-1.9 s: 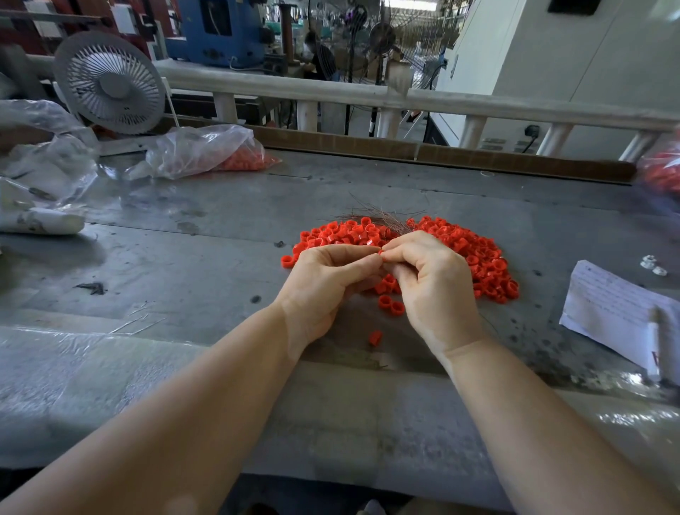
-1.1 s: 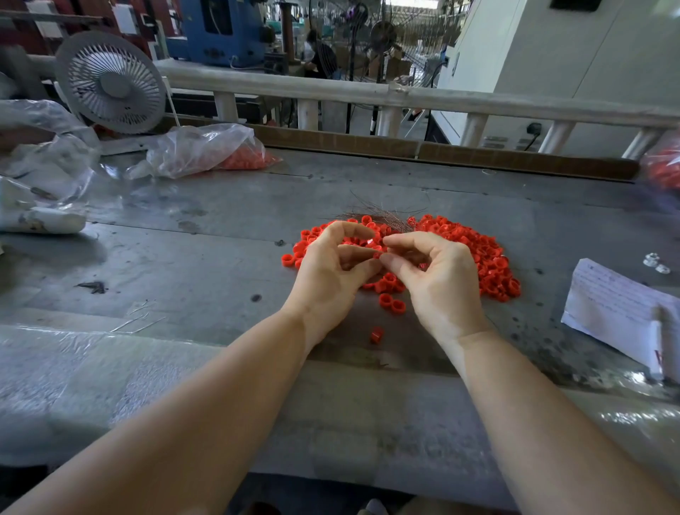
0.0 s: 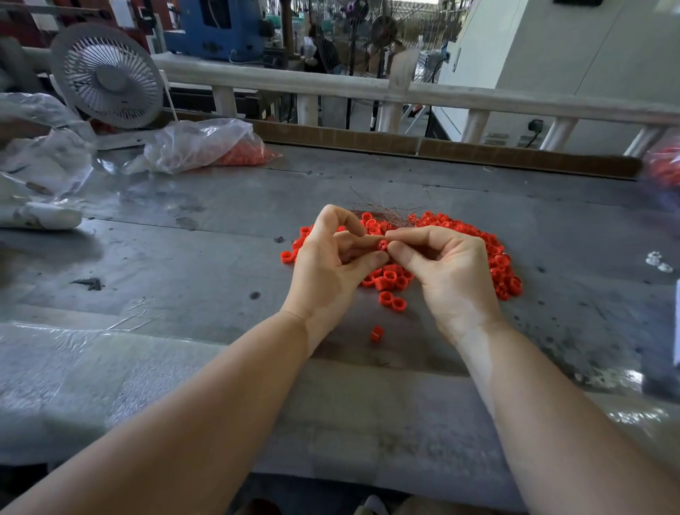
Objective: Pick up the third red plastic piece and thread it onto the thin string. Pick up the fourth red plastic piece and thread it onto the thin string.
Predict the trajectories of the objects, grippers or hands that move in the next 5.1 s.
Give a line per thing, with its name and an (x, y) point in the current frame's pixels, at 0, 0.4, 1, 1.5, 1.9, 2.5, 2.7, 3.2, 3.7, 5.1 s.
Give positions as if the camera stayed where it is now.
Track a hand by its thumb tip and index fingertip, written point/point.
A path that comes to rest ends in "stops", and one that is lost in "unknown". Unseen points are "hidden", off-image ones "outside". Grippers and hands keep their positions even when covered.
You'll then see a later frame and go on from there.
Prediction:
small red plastic piece: hidden hidden (390, 248) (387, 251) (401, 236) (400, 241) (402, 240) (405, 239) (408, 238) (400, 243)
left hand: (384, 258)/(363, 236) (386, 258)/(369, 234) (379, 246)/(372, 239) (378, 255)/(374, 241) (374, 249)/(372, 236) (378, 256)/(382, 237) (379, 256)/(397, 239) (381, 255)/(396, 240) (371, 250)/(385, 235) (373, 256)/(388, 238)
right hand: (383, 243)/(385, 233) (386, 240)/(388, 233) (389, 238)/(390, 237) (387, 241)/(383, 239) (398, 229)/(399, 230) (404, 231)/(406, 237) (398, 236)/(396, 241) (397, 241)/(392, 243) (407, 236)/(405, 232) (394, 242)/(395, 234)

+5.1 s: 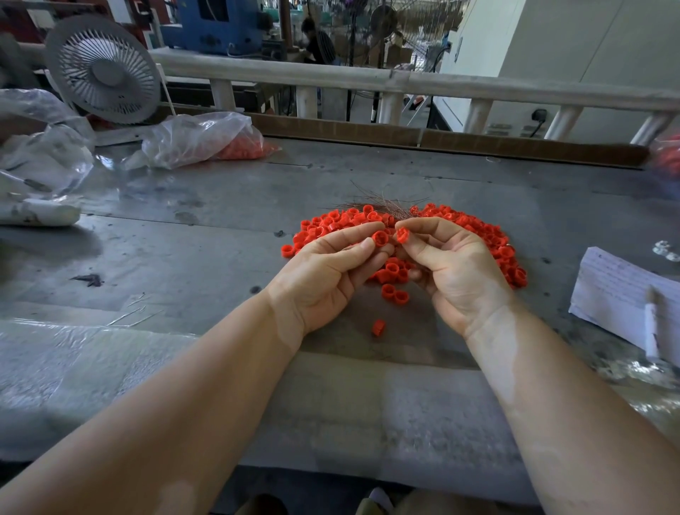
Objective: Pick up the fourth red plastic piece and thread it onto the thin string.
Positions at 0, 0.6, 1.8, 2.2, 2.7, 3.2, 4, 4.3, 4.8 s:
right hand: (396, 234)/(396, 225) (394, 237)/(392, 229) (399, 240)/(394, 229) (401, 236)/(399, 226) (401, 237)/(402, 217) (400, 229)/(396, 221) (394, 230)/(394, 224) (404, 230)/(401, 227) (385, 240)/(387, 242)

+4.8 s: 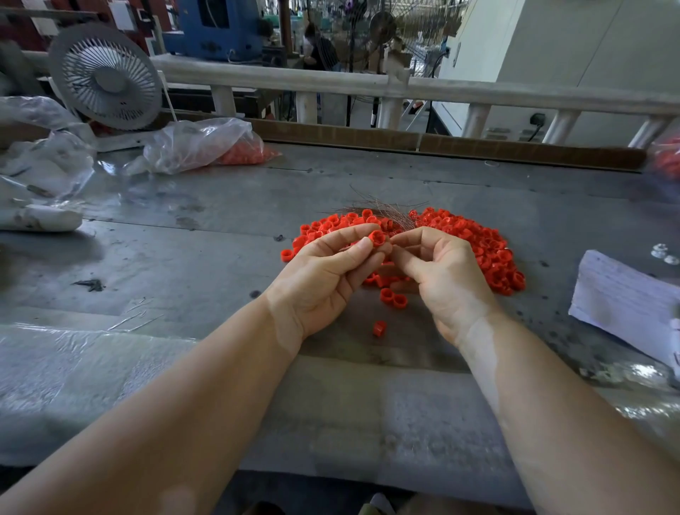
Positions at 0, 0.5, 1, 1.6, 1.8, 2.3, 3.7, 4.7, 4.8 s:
red plastic ring cap: (377, 238) (380, 246) (384, 250) (384, 250) (385, 251) (385, 254) (377, 245) stops
left hand: (372, 244)/(383, 231) (376, 252)/(387, 239) (379, 256)/(390, 241) (379, 255)/(390, 240) (379, 256)/(390, 242) (381, 259)/(392, 244) (372, 250)/(380, 237) stops

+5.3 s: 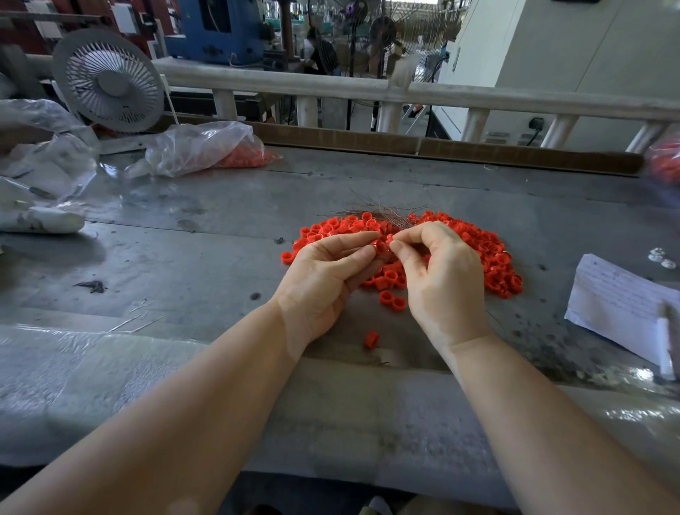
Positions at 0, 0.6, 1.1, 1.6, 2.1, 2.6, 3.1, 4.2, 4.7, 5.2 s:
right hand: (395, 237)/(396, 242) (388, 242)/(387, 245) (387, 249)/(389, 253) (386, 242)/(385, 247) (388, 241)/(389, 246) (386, 241)/(387, 246) (391, 241)/(392, 243) (402, 238)/(400, 232) (397, 239)/(397, 234) (387, 245)/(390, 244)

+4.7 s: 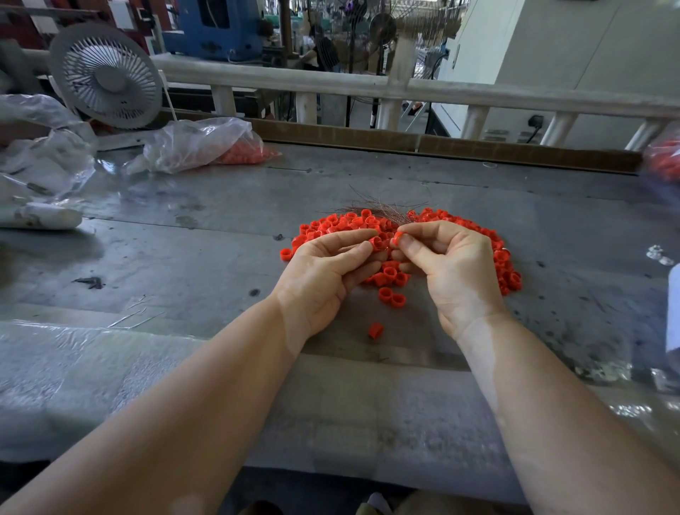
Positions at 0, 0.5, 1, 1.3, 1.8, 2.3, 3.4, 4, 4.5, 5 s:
red plastic ring cap: (376, 243) (378, 246) (381, 247) (382, 250) (383, 253) (386, 261) (379, 243) stops
small red plastic piece: (396, 240) (388, 244) (386, 247) (387, 248) (387, 252) (391, 261) (398, 240) (395, 241) stops
left hand: (371, 247)/(379, 235) (373, 250)/(382, 236) (376, 252)/(385, 237) (378, 254)/(384, 240) (378, 257)/(387, 243) (380, 264)/(392, 249) (372, 249)/(380, 234) (376, 258)/(386, 236) stops
right hand: (396, 236)/(396, 230) (386, 242)/(389, 241) (385, 244)/(389, 245) (384, 246)/(388, 248) (383, 251)/(389, 253) (383, 265)/(392, 263) (397, 240)/(400, 241) stops

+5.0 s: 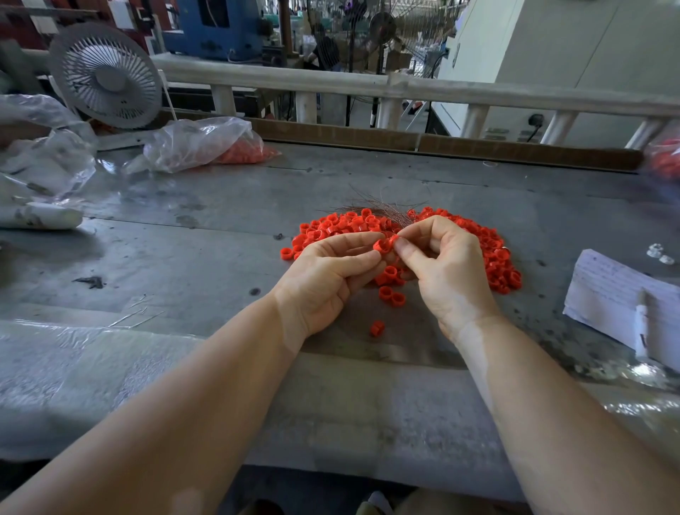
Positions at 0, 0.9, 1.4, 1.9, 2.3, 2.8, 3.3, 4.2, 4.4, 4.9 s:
red plastic ring cap: (380, 246) (382, 250) (379, 253) (375, 252) (375, 253) (372, 257) (366, 269) hidden hidden hidden
small red plastic piece: (391, 242) (394, 247) (391, 249) (431, 255) hidden hidden hidden hidden hidden hidden
thin copper-colored string: hidden hidden hidden hidden (384, 244) (402, 249) (407, 249) (420, 233) (421, 231) (409, 234)
red plastic ring cap: hidden hidden hidden hidden hidden hidden hidden (424, 323) (413, 303) (385, 256)
left hand: (378, 258)/(386, 238) (384, 259)/(385, 244) (385, 262)/(384, 245) (378, 261)/(380, 243) (379, 260)/(384, 243) (374, 262)/(382, 246) (385, 273)/(386, 259) (417, 295)/(426, 287) (436, 317)/(441, 303) (388, 262)/(396, 244)
right hand: (394, 238)/(396, 240) (394, 241)/(395, 245) (390, 245)/(392, 247) (440, 251)/(435, 251) (392, 248)/(379, 240) (409, 248)/(399, 245) (421, 250)/(403, 247) (428, 233)/(413, 229) (429, 230)/(417, 226) (415, 234)/(403, 230)

